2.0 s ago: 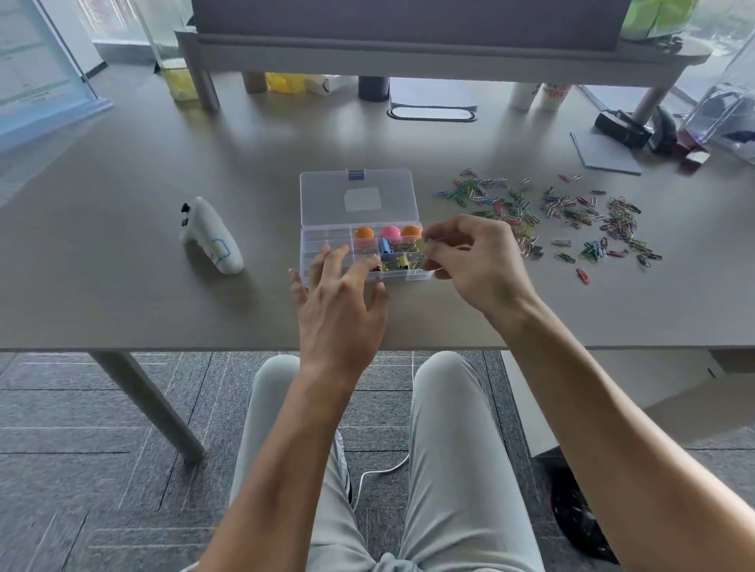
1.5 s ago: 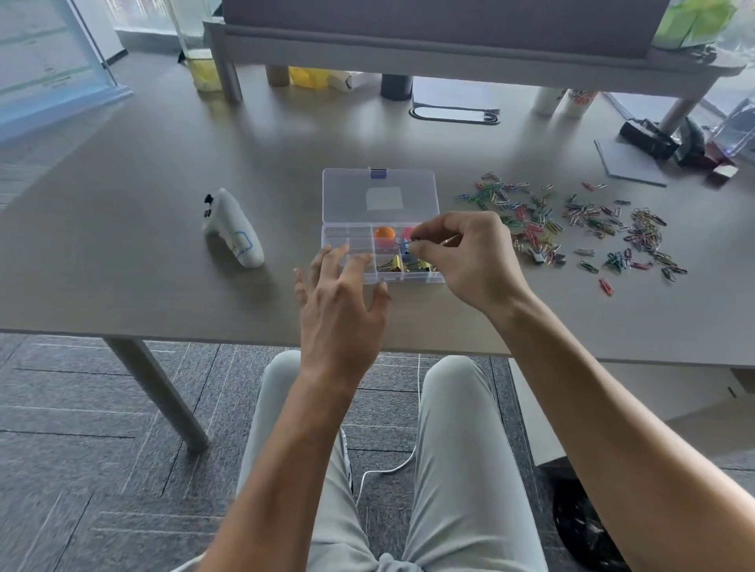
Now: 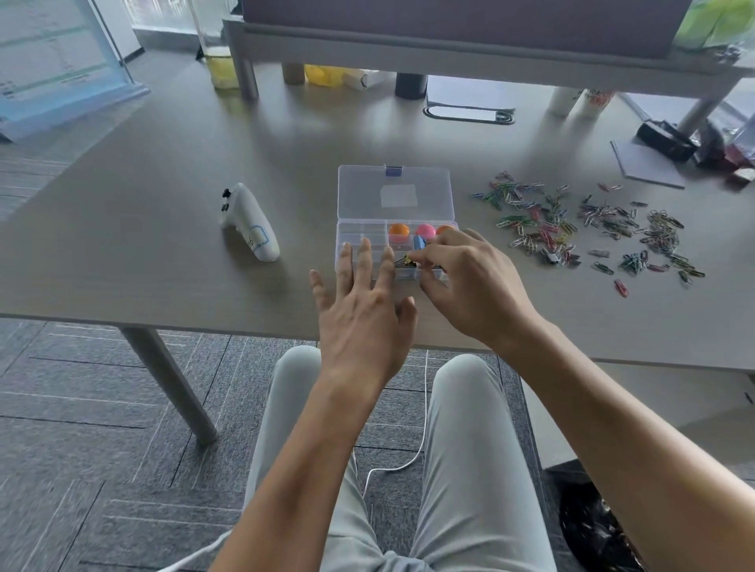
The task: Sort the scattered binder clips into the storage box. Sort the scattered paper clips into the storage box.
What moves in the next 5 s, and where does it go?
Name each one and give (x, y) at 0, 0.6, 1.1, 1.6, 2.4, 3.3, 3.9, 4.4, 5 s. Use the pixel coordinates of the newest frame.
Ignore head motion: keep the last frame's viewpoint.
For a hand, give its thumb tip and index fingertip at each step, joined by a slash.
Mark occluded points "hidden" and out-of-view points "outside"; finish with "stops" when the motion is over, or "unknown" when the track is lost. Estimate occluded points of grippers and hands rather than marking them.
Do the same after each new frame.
few small metal binder clips: hidden hidden (562, 256) (552, 259) (549, 228) (550, 236) (551, 241) (546, 243) hidden
few small dark binder clips: hidden hidden hidden hidden hidden (586, 236) (572, 241) (601, 229) (639, 221)
left hand: (408, 293)/(386, 241) (480, 284)/(456, 230) (563, 268)/(551, 253) (560, 256)/(558, 249) (538, 227)/(550, 233) (555, 230)/(539, 255) (540, 233)/(551, 245) (560, 236)/(551, 241) (553, 234)/(549, 241)
right hand: (421, 269)/(410, 256) (534, 271)/(528, 260) (616, 275)/(618, 263) (580, 259)/(582, 253) (634, 222)/(625, 224) (594, 234)/(585, 233) (579, 240)/(578, 237) (609, 222)/(601, 230) (628, 215)/(649, 227)

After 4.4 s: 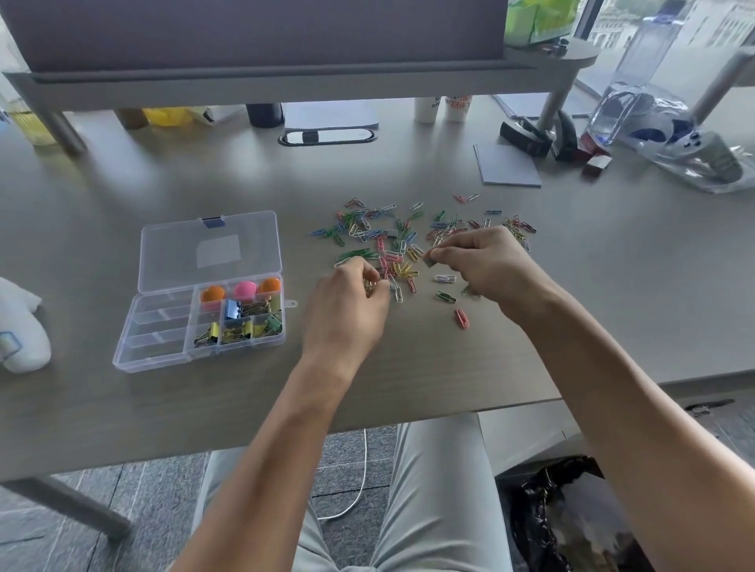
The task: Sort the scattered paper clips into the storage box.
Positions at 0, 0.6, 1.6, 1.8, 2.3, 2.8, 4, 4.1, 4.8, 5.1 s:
few small metal binder clips: (370, 285) hidden (355, 265) (356, 266) (369, 267) hidden (108, 301) (126, 299) (179, 296) (165, 288)
few small dark binder clips: (429, 258) (463, 245) (399, 227) (391, 235) (403, 219) hidden (249, 284) (246, 284) (265, 279) (270, 280)
left hand: (381, 275)/(378, 281) (379, 273)/(380, 280) (338, 263)/(366, 255) (342, 257)/(366, 252) (377, 269)/(379, 260) (369, 229)/(372, 241) (104, 277)/(111, 256) (103, 263)/(136, 257) (116, 243)/(202, 257) (103, 243)/(191, 244)
right hand: (435, 249)/(429, 260) (455, 239)/(469, 252) (404, 223)/(401, 222) (395, 231)/(393, 226) (409, 214)/(409, 218) (459, 224)/(474, 225) (246, 254)/(216, 256) (245, 253)/(213, 255) (260, 247)/(237, 243) (270, 245)/(243, 245)

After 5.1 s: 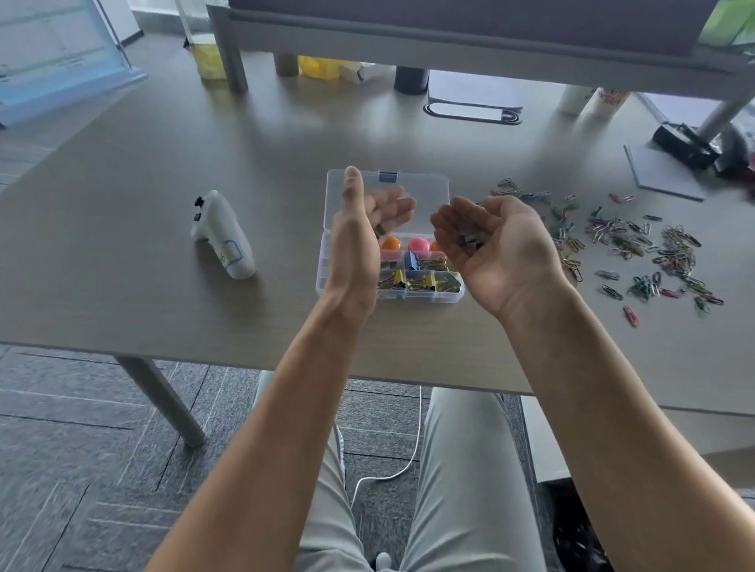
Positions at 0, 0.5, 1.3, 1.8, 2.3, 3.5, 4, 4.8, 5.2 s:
few small dark binder clips: (468, 241) (451, 242) (403, 264) hidden hidden hidden hidden hidden hidden
pile of colored paper clips: (608, 245) (608, 245) (608, 245) (608, 245) (608, 245) (585, 228) (641, 250) (583, 259) (628, 266)
left hand: (350, 177)/(406, 193) (324, 190)/(353, 196) (319, 239)/(335, 241) (509, 258)/(486, 245) (576, 268)/(516, 223) (558, 201)/(555, 181) (617, 203)/(600, 198) (537, 219)/(544, 236) (601, 251)/(544, 219)
right hand: (480, 207)/(446, 202) (456, 204)/(423, 209) (431, 181)/(384, 211) (558, 274)/(558, 263) (666, 274)/(734, 269) (600, 224)/(587, 202) (660, 276)/(692, 254) (567, 227)/(555, 211) (681, 244)/(657, 239)

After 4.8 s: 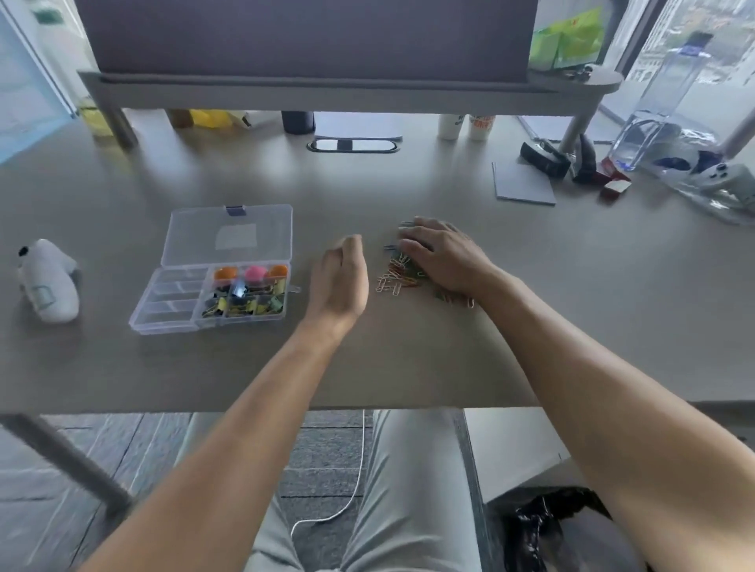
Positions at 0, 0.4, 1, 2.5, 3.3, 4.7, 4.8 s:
pile of colored paper clips: (407, 269) (438, 271) (418, 275) (438, 270) stops
handful of colored paper clips: hidden hidden (391, 259) (433, 244) (394, 244) hidden hidden
tangled bunch of colored paper clips: hidden hidden (451, 251) hidden (451, 250) (185, 239) (183, 238)
left hand: (352, 236)/(364, 251) (429, 260)/(389, 235) (383, 223)/(379, 255) (418, 237)/(420, 242) (392, 235)/(380, 250) (148, 247)/(142, 269) (148, 258)/(149, 275)
right hand: (402, 241)/(400, 227) (495, 246)/(481, 243) (423, 251)/(457, 246) (490, 227)/(503, 247) (457, 226)/(464, 265) (191, 208)/(199, 247) (186, 203)/(196, 244)

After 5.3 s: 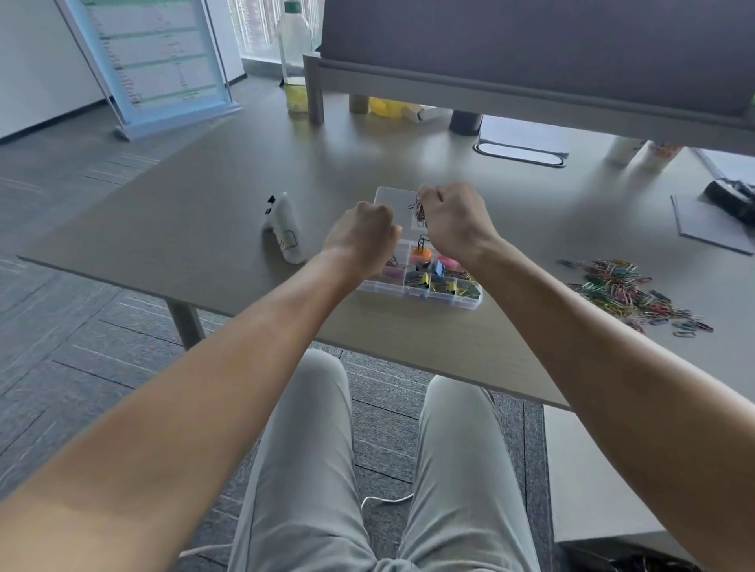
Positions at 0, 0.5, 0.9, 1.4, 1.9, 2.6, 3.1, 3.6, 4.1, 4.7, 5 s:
pile of colored paper clips: (628, 296) (628, 296) (628, 296) (628, 296) (628, 296) (629, 296) (588, 286) (619, 303) (647, 309) (670, 312) (667, 311)
tangled bunch of colored paper clips: (419, 216) (402, 212) (381, 223) (376, 248) (391, 253) stops
left hand: (384, 225)/(374, 240) (352, 203)/(350, 227) (339, 203)/(338, 224) (339, 197)/(339, 218) (370, 199)/(363, 211) (612, 281)/(585, 261) (558, 248)/(544, 246) (623, 289)/(576, 248) (674, 307)/(601, 273) (675, 284)/(642, 280) (677, 268)/(639, 277)
right hand: (428, 184)/(438, 222) (412, 186)/(419, 223) (385, 202)/(394, 228) (376, 221)/(392, 231) (423, 214)/(423, 225) (675, 310)/(696, 295) (605, 268)/(619, 247) (674, 299)/(655, 281) (738, 310)/(718, 308) (738, 308)/(723, 311) (720, 311)/(715, 310)

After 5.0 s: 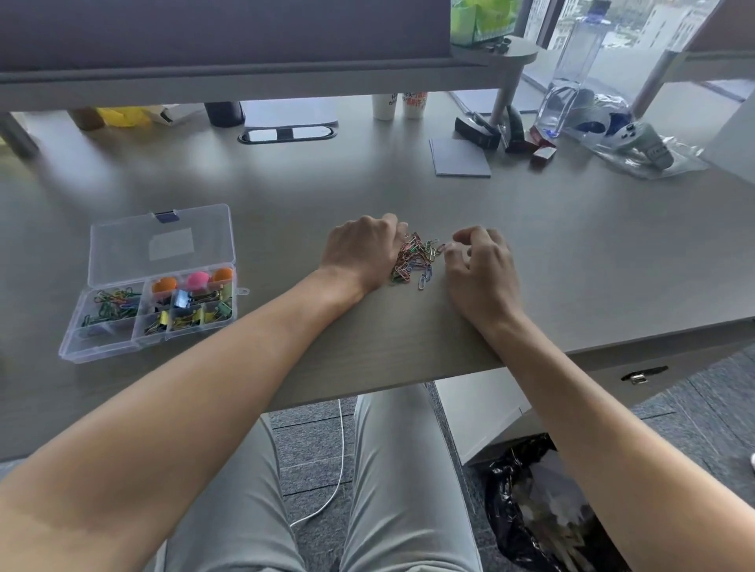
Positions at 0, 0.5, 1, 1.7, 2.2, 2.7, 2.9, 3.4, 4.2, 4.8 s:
pile of colored paper clips: (415, 258) (385, 263) (365, 266) (350, 286) stops
fistful of colored paper clips: (402, 244) (372, 253) (343, 262) (340, 274) (290, 291) (171, 298) (122, 301) (145, 309) (115, 321) (107, 328)
small bunch of colored paper clips: hidden hidden (392, 245) (393, 250) (350, 258) (177, 287) (136, 285) (134, 279) (125, 279) (105, 297)
left hand: (405, 218)/(387, 235) (365, 201)/(357, 236) (336, 198)/(329, 236) (333, 211)/(321, 249) (275, 220)/(271, 267) (88, 235)/(94, 286) (72, 239)/(86, 284) (102, 263)/(103, 287) (58, 272)/(50, 308) (28, 287)/(35, 277)
right hand: (451, 244)/(454, 242) (408, 237)/(435, 243) (363, 248)/(407, 237) (418, 248)/(413, 248) (352, 248)/(362, 273) (187, 274)/(195, 306) (144, 271)/(157, 304) (142, 261)/(158, 294) (135, 262)/(148, 295) (99, 261)/(123, 285)

